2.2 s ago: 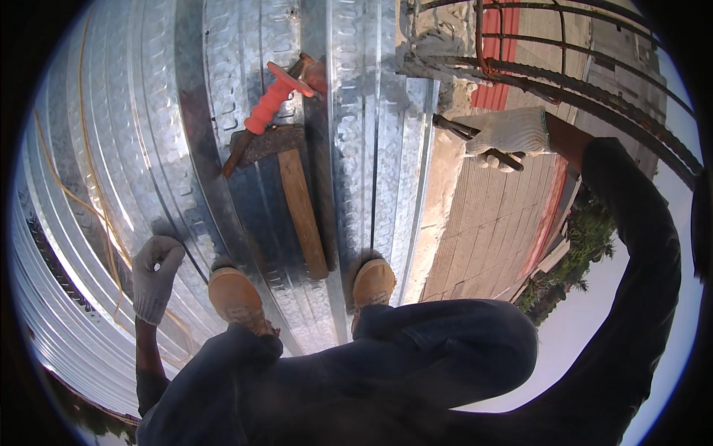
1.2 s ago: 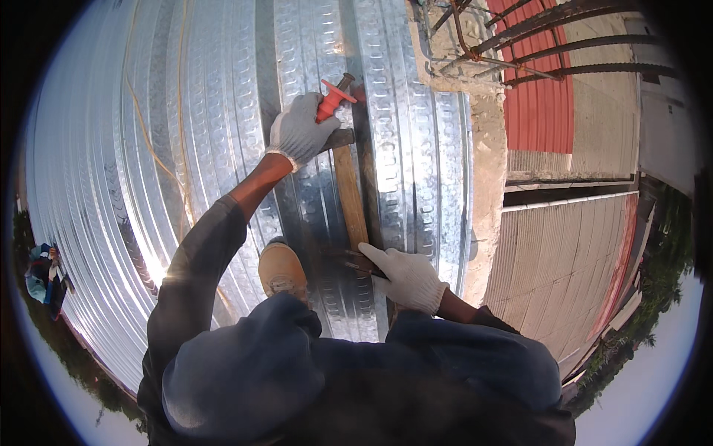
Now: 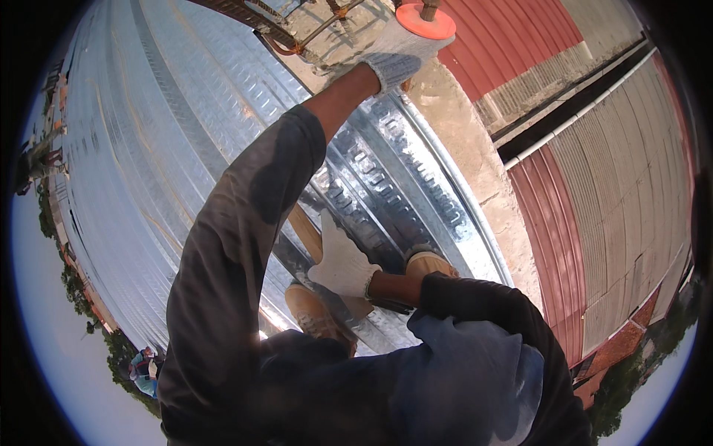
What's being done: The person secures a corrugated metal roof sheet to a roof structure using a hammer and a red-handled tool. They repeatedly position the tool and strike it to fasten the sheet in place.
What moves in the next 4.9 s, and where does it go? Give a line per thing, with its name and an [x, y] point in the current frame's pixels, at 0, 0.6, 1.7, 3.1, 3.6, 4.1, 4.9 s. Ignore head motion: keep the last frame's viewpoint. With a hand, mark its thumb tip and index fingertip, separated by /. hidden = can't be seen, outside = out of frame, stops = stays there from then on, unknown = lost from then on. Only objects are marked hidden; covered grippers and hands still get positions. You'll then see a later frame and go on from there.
chisel with red handle and hand guard: [418, 42] [436, 48] [446, 57] [436, 53] [455, 70] [403, 42] [385, 42]
hatchet with wooden handle: [311, 236] [392, 267] [525, 58] [525, 43] [521, 80] [527, 126] [506, 76]
left hand: [448, 47]/[437, 39] [468, 55]/[451, 54] [469, 63]/[454, 65] [455, 58]/[440, 62] [460, 77]/[448, 69] [423, 49]/[408, 33] [404, 38]/[390, 43]
right hand: [314, 262]/[316, 228] [419, 293]/[420, 267] [516, 69]/[521, 65] [518, 56]/[526, 56] [515, 99]/[521, 94] [514, 141]/[517, 138] [488, 95]/[503, 91]

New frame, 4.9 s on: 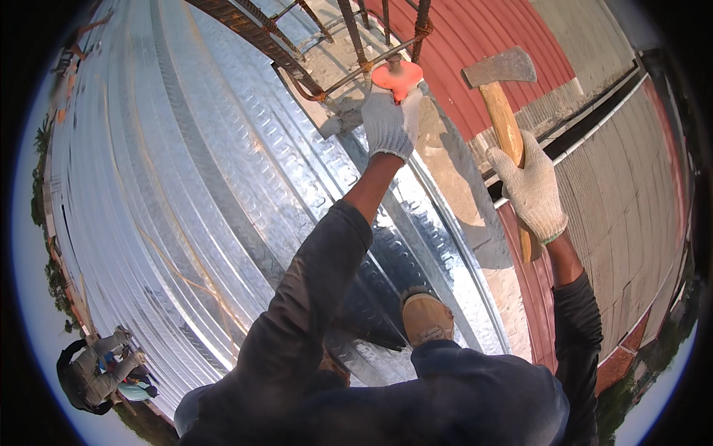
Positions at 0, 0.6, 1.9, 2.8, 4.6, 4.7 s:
chisel with red handle and hand guard: [396, 89] [390, 97] [398, 167] [269, 203] [250, 224] [251, 223]
hatchet with wooden handle: [507, 132] [479, 97] [366, 284] [303, 265] stops
dark metal pincers: [373, 334] [373, 334] hidden hidden [455, 119] [456, 120]
left hand: [417, 89]/[402, 93] [411, 101]/[400, 102] [420, 169]/[413, 142] [282, 196]/[280, 197] [261, 216]/[251, 210] [262, 216]/[251, 210]
right hand: [490, 151]/[503, 145] [471, 136]/[492, 101] [367, 315]/[364, 270] [382, 336]/[358, 306] [461, 119]/[439, 111] [459, 118]/[438, 111]

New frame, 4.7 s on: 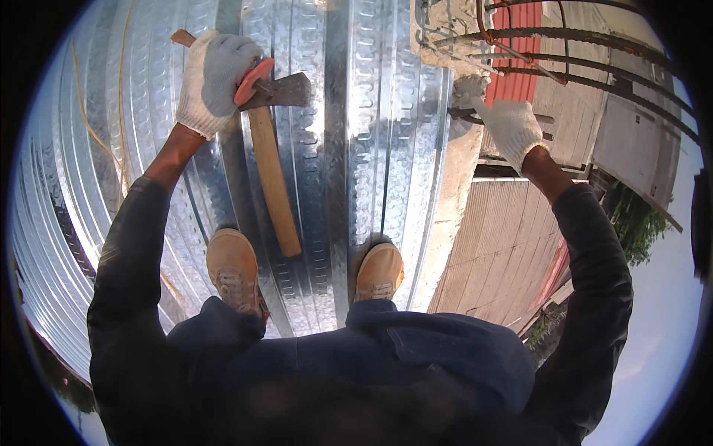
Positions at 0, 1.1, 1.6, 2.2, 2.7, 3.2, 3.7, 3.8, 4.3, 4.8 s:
chisel with red handle and hand guard: [235, 76] [229, 73] [227, 77] [225, 77] [222, 77] [224, 75] [222, 77] [223, 73] [259, 17] [445, 74]
hatchet with wooden handle: [269, 159] [269, 159] [269, 159] [269, 159] [269, 159] [269, 159] [269, 159] [269, 159] [269, 159] [256, 144]
dark metal pincers: [490, 118] [482, 128] [487, 127] [487, 126] [484, 129] [487, 116] [477, 139] [464, 151] [308, 262] [343, 283]
left hand: [255, 75]/[249, 59] [246, 79]/[247, 47] [243, 83]/[241, 60] [242, 75]/[240, 58] [243, 77]/[240, 58] [240, 79]/[240, 58] [240, 80]/[238, 59] [242, 79]/[240, 57] [295, 18]/[286, 12] [470, 85]/[457, 60]
right hand: [493, 119]/[481, 102] [472, 122]/[472, 128] [478, 128]/[484, 134] [474, 131]/[486, 138] [482, 138]/[476, 135] [498, 123]/[470, 98] [476, 147]/[473, 136] [458, 164]/[456, 152] [309, 283]/[297, 256] [269, 220]/[275, 192]

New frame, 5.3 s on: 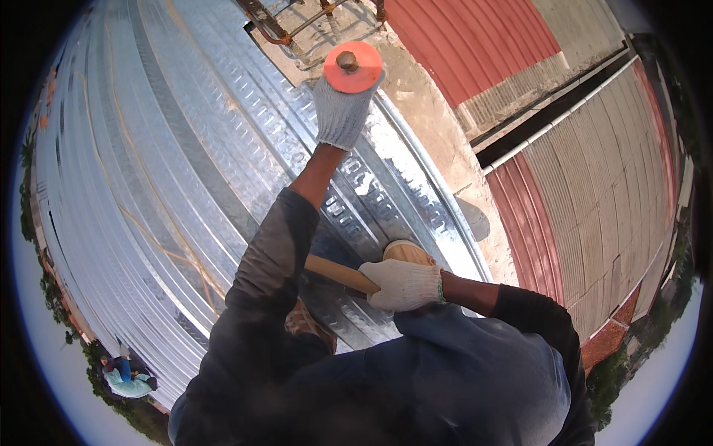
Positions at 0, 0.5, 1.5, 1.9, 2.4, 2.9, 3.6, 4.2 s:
chisel with red handle and hand guard: [355, 75] [359, 74] [328, 93] [320, 83] [324, 79] [323, 58] [197, 256] [220, 270]
hatchet with wooden handle: [334, 271] [469, 207] [423, 89] [438, 114] [452, 105] [370, 242] [284, 212] [284, 212]
dark metal pincers: [359, 295] [359, 295] [359, 295] [359, 295] [359, 295] [349, 290] [338, 284] [315, 252]
left hand: [383, 75]/[362, 70] [383, 75]/[362, 76] [350, 87]/[335, 83] [336, 75]/[328, 75] [327, 62]/[299, 58] [347, 58]/[335, 42] [211, 263]/[201, 246] [233, 272]/[224, 260]
right hand: [367, 299]/[371, 284] [474, 253]/[476, 224] [438, 157]/[455, 144] [450, 174]/[462, 170] [460, 165]/[467, 163] [391, 281]/[405, 262] [357, 299]/[351, 284] [331, 277]/[337, 269]

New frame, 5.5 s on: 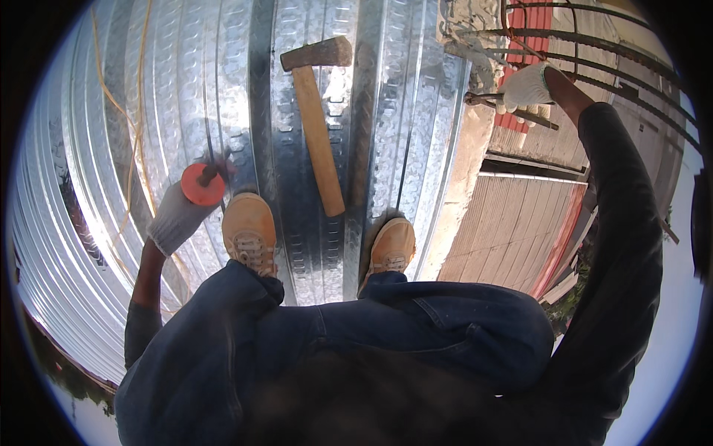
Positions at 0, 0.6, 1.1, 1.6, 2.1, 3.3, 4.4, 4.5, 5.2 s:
dark metal pincers: [504, 104] [498, 103] [497, 106] [491, 121] [491, 128] [480, 146] [499, 112] [500, 110] [491, 136]
left hand: [216, 199]/[208, 184] [215, 202]/[207, 188] [212, 206]/[204, 192] [215, 203]/[207, 188] [211, 211]/[202, 198] [206, 206]/[198, 189] [209, 210]/[199, 192] [208, 211]/[199, 193] [206, 205]/[197, 191]
right hand: [510, 107]/[513, 101] [510, 111]/[511, 109] [508, 117]/[507, 102] [495, 141]/[503, 139] [492, 142]/[499, 144] [476, 158]/[474, 140] [504, 123]/[510, 118] [506, 120]/[512, 112] [489, 149]/[493, 151]

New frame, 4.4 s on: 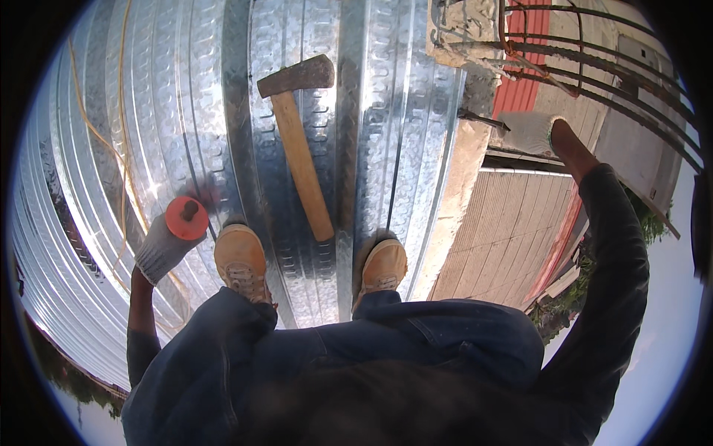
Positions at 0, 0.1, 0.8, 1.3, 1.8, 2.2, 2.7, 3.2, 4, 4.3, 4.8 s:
chisel with red handle and hand guard: [187, 219] [187, 218] [183, 218] [183, 217] [177, 220] [175, 217] [185, 209] [183, 206] stops
dark metal pincers: [497, 125] [497, 122] [486, 152] [492, 149] [467, 161] [484, 155] [460, 155] [477, 155] [469, 159] [498, 156] [461, 70]
left hand: [201, 235]/[191, 217] [201, 236]/[191, 217] [198, 231]/[188, 216] [198, 232]/[188, 218] [196, 233]/[187, 219] [196, 232]/[186, 219] [199, 224]/[189, 211] [198, 221]/[189, 208] stops
right hand: [502, 135]/[508, 128] [504, 131]/[511, 122] [485, 164]/[490, 165] [487, 155]/[492, 168] [459, 171]/[460, 175] [477, 162]/[481, 173] [454, 165]/[452, 153] [471, 157]/[470, 170] [465, 163]/[461, 178] [485, 170]/[488, 174] [482, 62]/[460, 57]

